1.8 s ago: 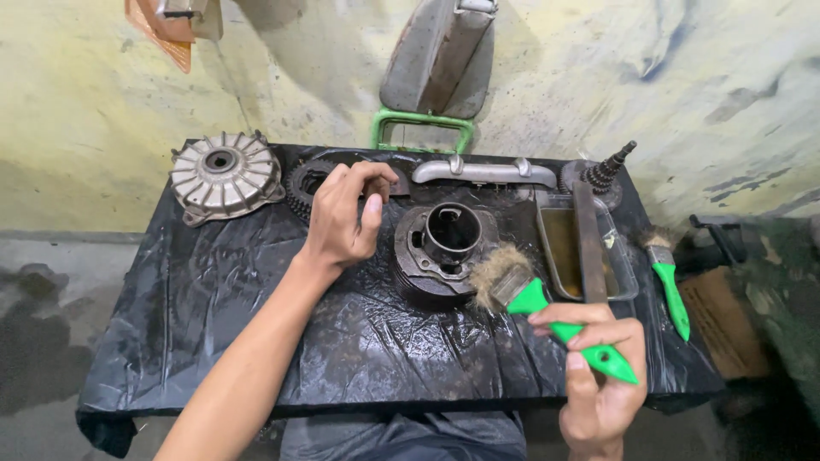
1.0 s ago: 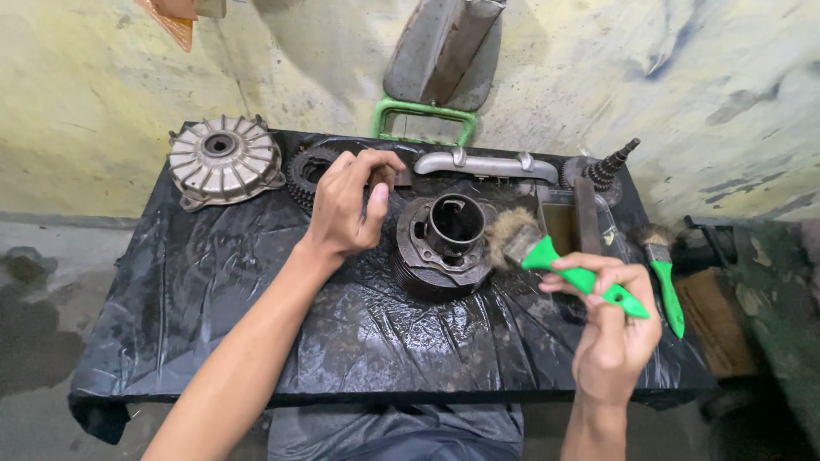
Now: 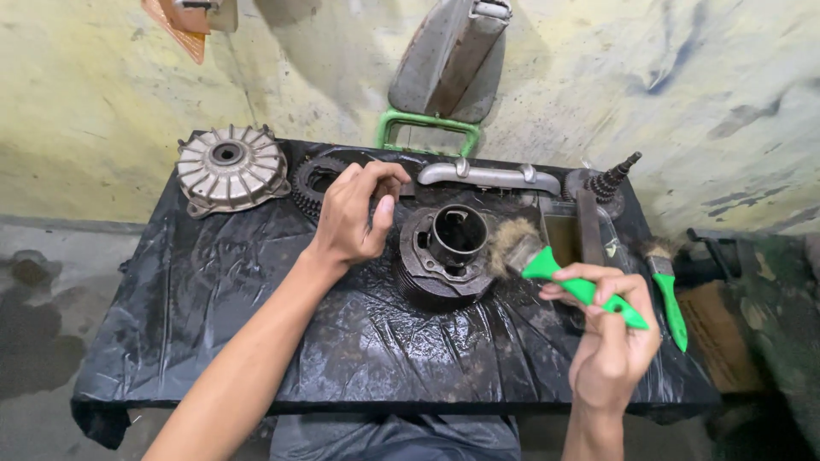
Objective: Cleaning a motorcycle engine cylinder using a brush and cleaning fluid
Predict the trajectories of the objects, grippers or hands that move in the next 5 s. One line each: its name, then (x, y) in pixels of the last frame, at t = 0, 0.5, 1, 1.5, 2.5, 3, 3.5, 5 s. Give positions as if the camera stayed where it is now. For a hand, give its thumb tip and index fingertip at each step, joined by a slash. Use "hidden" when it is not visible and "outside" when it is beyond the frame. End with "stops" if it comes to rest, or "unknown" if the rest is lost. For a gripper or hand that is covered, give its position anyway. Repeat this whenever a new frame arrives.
green-handled brush with frayed bristles: (560, 275) (515, 198) (432, 199) (433, 187) (523, 193) (476, 246) (479, 250) (492, 250)
left hand: (391, 198)/(404, 180) (392, 197)/(407, 175) (354, 173)/(372, 152) (356, 170)/(372, 150) (361, 171)/(372, 155) stops
right hand: (590, 308)/(596, 305) (551, 196)/(553, 184) (437, 169)/(436, 157) (421, 158)/(414, 145) (515, 167)/(515, 151) (456, 266)/(462, 258) (452, 256)/(430, 235) (456, 242)/(444, 232)

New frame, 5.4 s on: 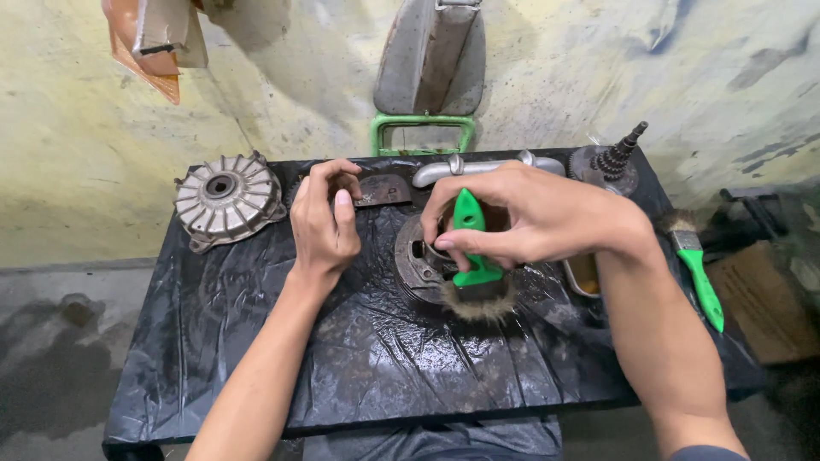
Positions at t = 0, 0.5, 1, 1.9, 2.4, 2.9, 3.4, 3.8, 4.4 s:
green-handled brush with frayed bristles: (474, 254) (419, 276) (504, 347) (419, 377) (497, 361) (566, 344) (447, 367) (541, 343) (489, 378)
right hand: (438, 246)/(427, 244) (406, 283)/(394, 271) (508, 355)/(502, 350) (406, 400)/(409, 393) (512, 396)/(503, 390) (591, 360)/(598, 354) (455, 401)/(452, 396) (563, 359)/(558, 360) (504, 404)/(502, 399)

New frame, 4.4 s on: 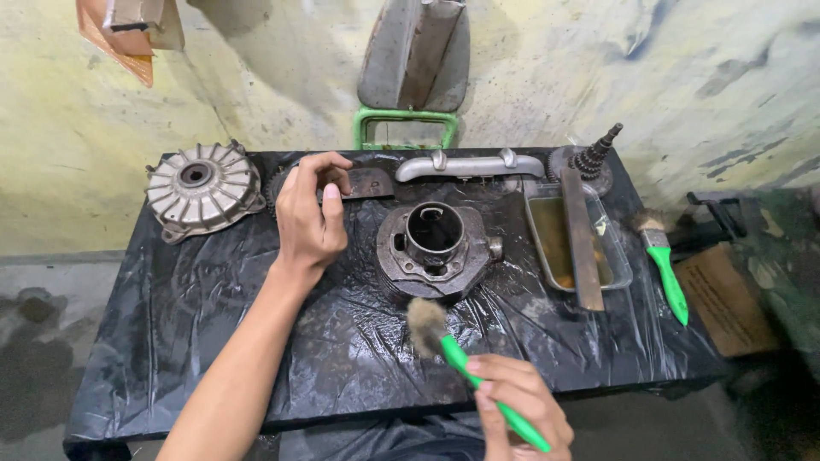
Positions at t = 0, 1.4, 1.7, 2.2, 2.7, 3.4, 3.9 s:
green-handled brush with frayed bristles: (468, 366) (550, 314) (467, 360) (522, 341) (498, 348) (467, 336) (469, 336)
right hand: (482, 391)/(479, 386) (571, 330)/(574, 328) (489, 398)/(487, 387) (547, 364)/(552, 359) (512, 382)/(513, 375) (493, 354)/(488, 349) (487, 346)/(484, 345)

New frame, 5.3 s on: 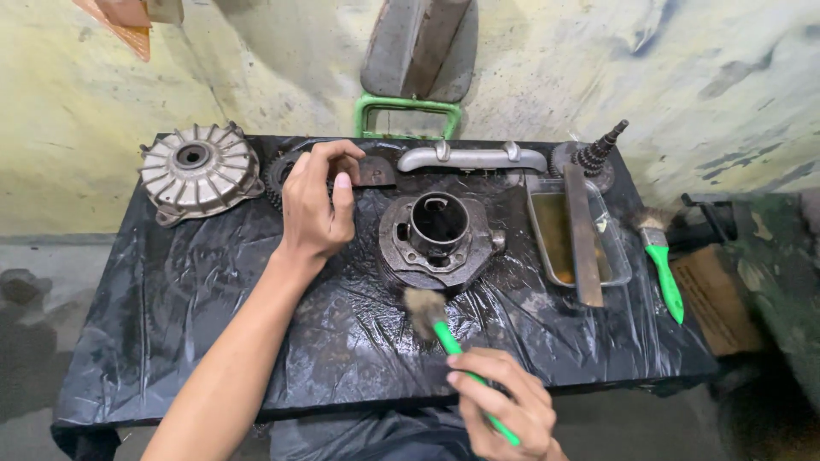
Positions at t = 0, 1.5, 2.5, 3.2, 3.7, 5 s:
green-handled brush with frayed bristles: (455, 351) (500, 339) (452, 364) (462, 351) (534, 324) (537, 330)
right hand: (462, 383)/(453, 377) (495, 363)/(490, 366) (455, 399)/(446, 402) (471, 380)/(464, 391) (549, 340)/(539, 347) (549, 350)/(539, 353)

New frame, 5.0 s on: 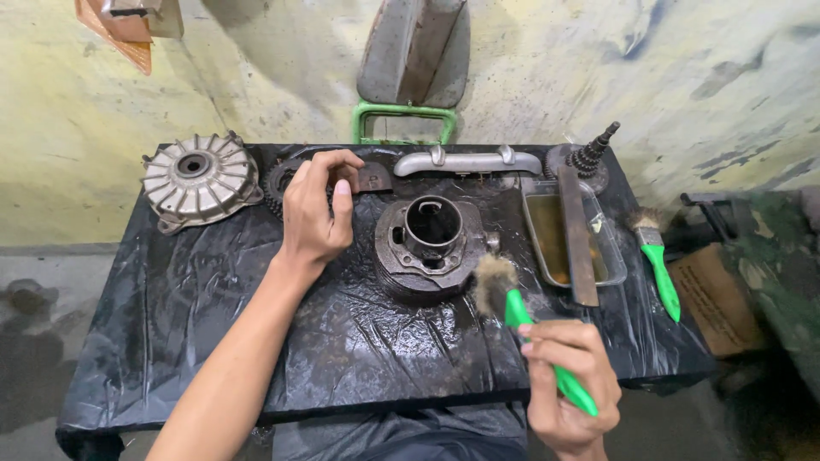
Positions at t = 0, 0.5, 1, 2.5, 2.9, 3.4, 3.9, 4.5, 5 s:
green-handled brush with frayed bristles: (528, 328) (480, 349) (510, 330) (512, 336) (461, 361) (522, 324) (500, 336) (508, 335) (533, 315)
right hand: (540, 348)/(530, 350) (495, 378)/(484, 383) (515, 351)/(508, 355) (527, 356)/(520, 358) (471, 388)/(468, 396) (534, 342)/(523, 347) (520, 361)/(512, 363) (517, 360)/(511, 361) (549, 332)/(540, 337)

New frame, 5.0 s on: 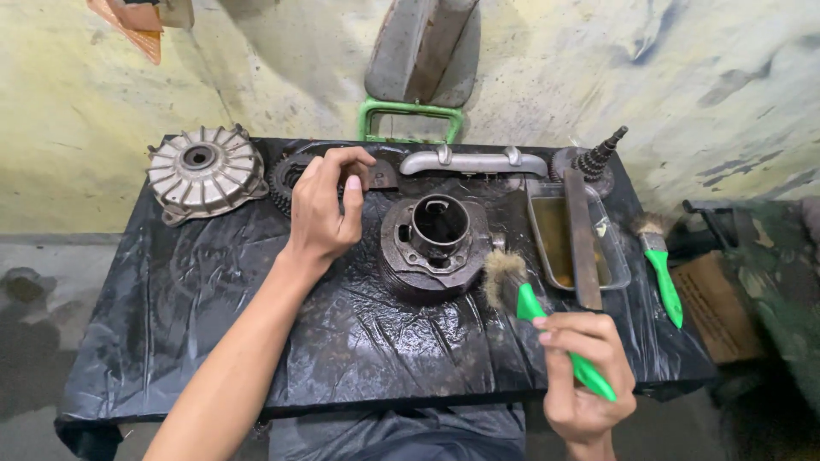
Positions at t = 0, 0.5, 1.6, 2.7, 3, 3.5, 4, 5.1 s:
green-handled brush with frayed bristles: (539, 318) (499, 343) (510, 343) (514, 336) (523, 329) (529, 331) (483, 340) (538, 321)
right hand: (556, 336)/(547, 340) (514, 370)/(506, 373) (517, 368)/(511, 371) (531, 355)/(524, 349) (535, 346)/(527, 337) (547, 344)/(541, 340) (500, 359)/(492, 352) (555, 334)/(548, 331)

